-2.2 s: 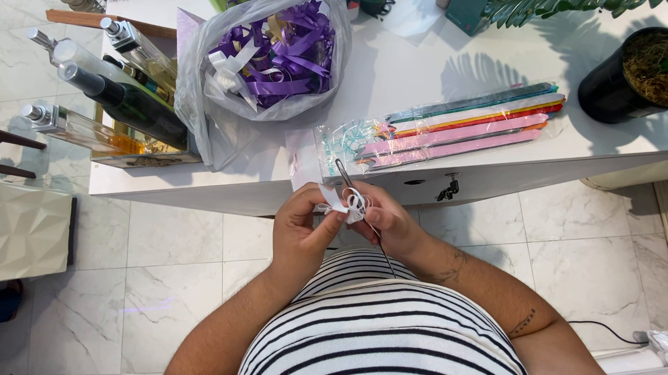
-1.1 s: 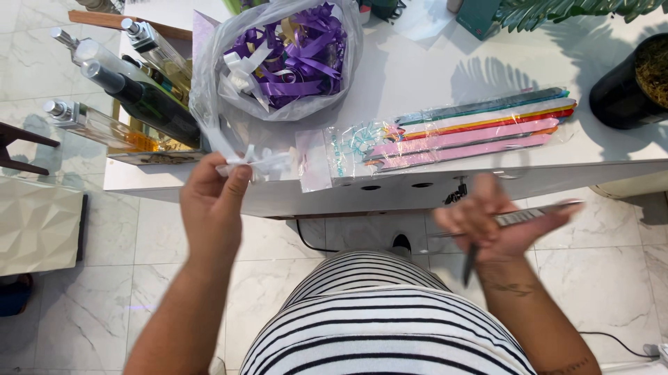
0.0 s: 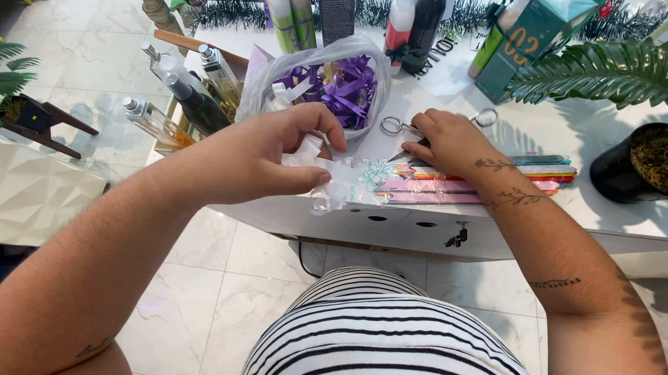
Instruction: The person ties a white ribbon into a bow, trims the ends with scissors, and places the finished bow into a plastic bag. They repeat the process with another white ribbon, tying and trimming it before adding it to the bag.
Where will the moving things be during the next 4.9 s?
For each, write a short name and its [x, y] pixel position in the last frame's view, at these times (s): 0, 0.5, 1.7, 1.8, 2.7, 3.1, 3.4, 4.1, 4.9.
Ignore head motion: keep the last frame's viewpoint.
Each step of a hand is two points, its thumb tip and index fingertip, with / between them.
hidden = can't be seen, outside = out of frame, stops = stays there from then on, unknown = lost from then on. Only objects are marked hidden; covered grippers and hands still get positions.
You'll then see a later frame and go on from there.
white ribbon bow: [318, 167] [349, 164] [348, 176] [346, 168] [411, 155] [433, 134] [433, 132] [395, 155] [324, 130]
left hand: [325, 178]/[339, 155] [360, 165]/[361, 139] [346, 198]/[378, 136] [347, 194]/[381, 125] [379, 205]/[377, 188] [360, 238]/[365, 231] [354, 199]/[359, 183] [398, 163]/[390, 165] [280, 204]/[293, 199]
right hand: [405, 146]/[417, 129] [371, 209]/[386, 164] [361, 184]/[365, 174] [360, 181]/[358, 174] [428, 160]/[425, 152] [450, 138]/[447, 133] [449, 137]/[440, 129] [407, 166]/[401, 147] [337, 124]/[337, 117]

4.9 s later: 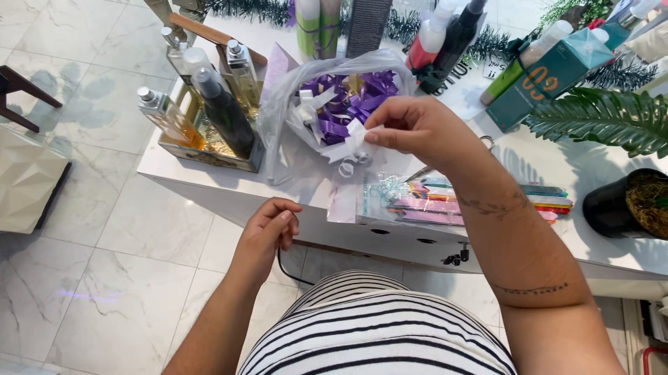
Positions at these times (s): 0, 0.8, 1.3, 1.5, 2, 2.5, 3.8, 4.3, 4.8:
white ribbon bow: [351, 145] [346, 95] [356, 93] stops
white pull-bow ribbon: hidden hidden hidden hidden [466, 204] [466, 204] [502, 226] [575, 235] [527, 184]
left hand: [287, 212]/[299, 207] [286, 229]/[296, 227] [306, 233]/[316, 233] [353, 241]/[363, 239] [404, 237]/[412, 203] [399, 230]/[418, 215] [483, 262]/[493, 225] [526, 235]/[524, 231] [535, 200]/[541, 210]
right hand: [366, 142]/[365, 133] [355, 84]/[363, 69] [468, 170]/[462, 162] [503, 215]/[500, 207] [470, 246]/[468, 222] [549, 232]/[549, 216] [548, 242]/[541, 240] [612, 239]/[619, 243] [562, 213]/[587, 183]

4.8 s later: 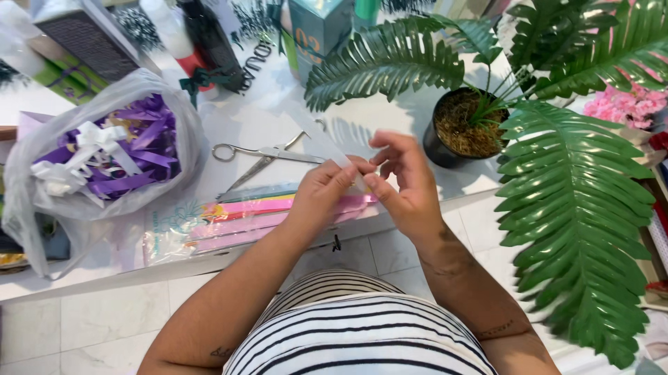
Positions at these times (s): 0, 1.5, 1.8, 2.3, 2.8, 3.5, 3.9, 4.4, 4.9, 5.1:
white pull-bow ribbon: [336, 154] [272, 291] [252, 306] [250, 311] [255, 303] [254, 307] [250, 308] [251, 317] [252, 323] [248, 324]
left hand: [355, 165]/[371, 170] [274, 296]/[270, 289] [263, 309]/[257, 306] [248, 320]/[244, 319] [252, 320]/[252, 307] [247, 311]/[245, 313] [242, 313]/[238, 319] [239, 318]/[234, 330] [239, 323]/[238, 326] [242, 319]/[237, 324]
right hand: [366, 175]/[379, 133] [276, 288]/[289, 297] [250, 305]/[247, 309] [255, 310]/[263, 309] [263, 285]/[266, 287] [251, 315]/[246, 310] [244, 319]/[246, 299] [248, 315]/[258, 295] [252, 312]/[253, 309] [245, 323]/[240, 315]

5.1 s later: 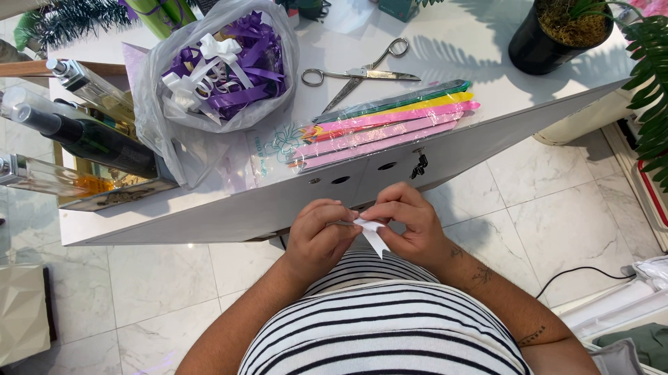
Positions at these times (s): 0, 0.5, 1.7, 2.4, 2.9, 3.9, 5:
white pull-bow ribbon: [369, 228] [361, 217] [368, 203] [364, 205] [365, 198] [368, 192] [361, 222]
left hand: [360, 227]/[360, 228] [354, 222]/[353, 225] [366, 206]/[364, 188] [367, 194]/[360, 185] [363, 192]/[359, 186] [367, 188]/[356, 184] [363, 214]/[357, 215]
right hand: [371, 224]/[365, 217] [363, 223]/[364, 212] [365, 199]/[364, 192] [367, 192]/[368, 189] [367, 193]/[359, 193] [362, 185]/[360, 183] [386, 115]/[383, 120]

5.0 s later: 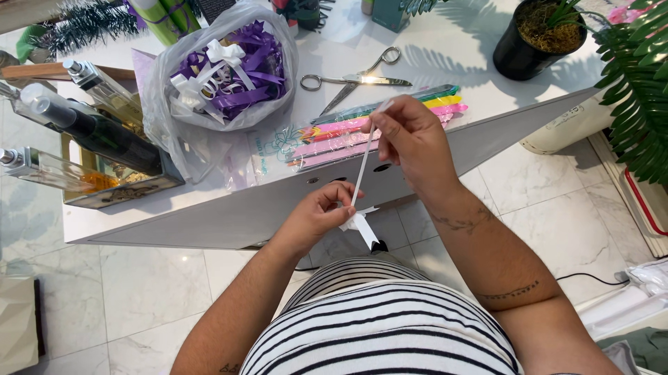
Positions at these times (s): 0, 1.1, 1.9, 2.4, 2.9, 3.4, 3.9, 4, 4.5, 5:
white pull-bow ribbon: [357, 217] [345, 199] [347, 199] [349, 198] [354, 203] [356, 200] [382, 175] [383, 169] [410, 147] [418, 154]
left hand: [358, 210]/[353, 211] [338, 190]/[335, 191] [339, 186]/[332, 188] [346, 191]/[338, 192] [352, 197]/[342, 198] [350, 193]/[343, 197] [378, 173]/[368, 178] [379, 169]/[370, 172] [403, 152]/[397, 146] [406, 158]/[404, 152]
right hand: [378, 114]/[376, 119] [352, 173]/[348, 172] [339, 167]/[345, 173] [350, 147]/[351, 156] [353, 148]/[353, 156] [356, 147]/[359, 154] [377, 129]/[381, 136] [378, 129]/[382, 135] [406, 109]/[402, 118] [423, 114]/[413, 121]

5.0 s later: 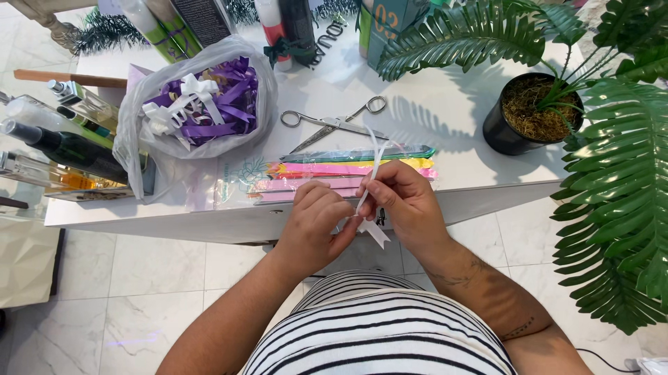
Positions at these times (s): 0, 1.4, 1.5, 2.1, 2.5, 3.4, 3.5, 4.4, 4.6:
white pull-bow ribbon: [365, 219] [347, 208] [338, 195] [341, 190] [354, 185] [355, 174] [354, 175] [357, 186] [357, 185]
left hand: [358, 217]/[354, 212] [348, 198]/[345, 196] [337, 184]/[331, 182] [332, 181]/[326, 181] [350, 184]/[349, 189] [346, 185]/[353, 186] [344, 185]/[353, 187] [342, 201]/[352, 199] [341, 206]/[354, 198]
right hand: [373, 183]/[364, 185] [367, 157]/[366, 156] [365, 159]/[365, 159] [343, 174]/[341, 168] [354, 190]/[349, 186] [361, 192]/[357, 184] [360, 194]/[354, 186] [378, 187]/[384, 191] [378, 188]/[380, 193]

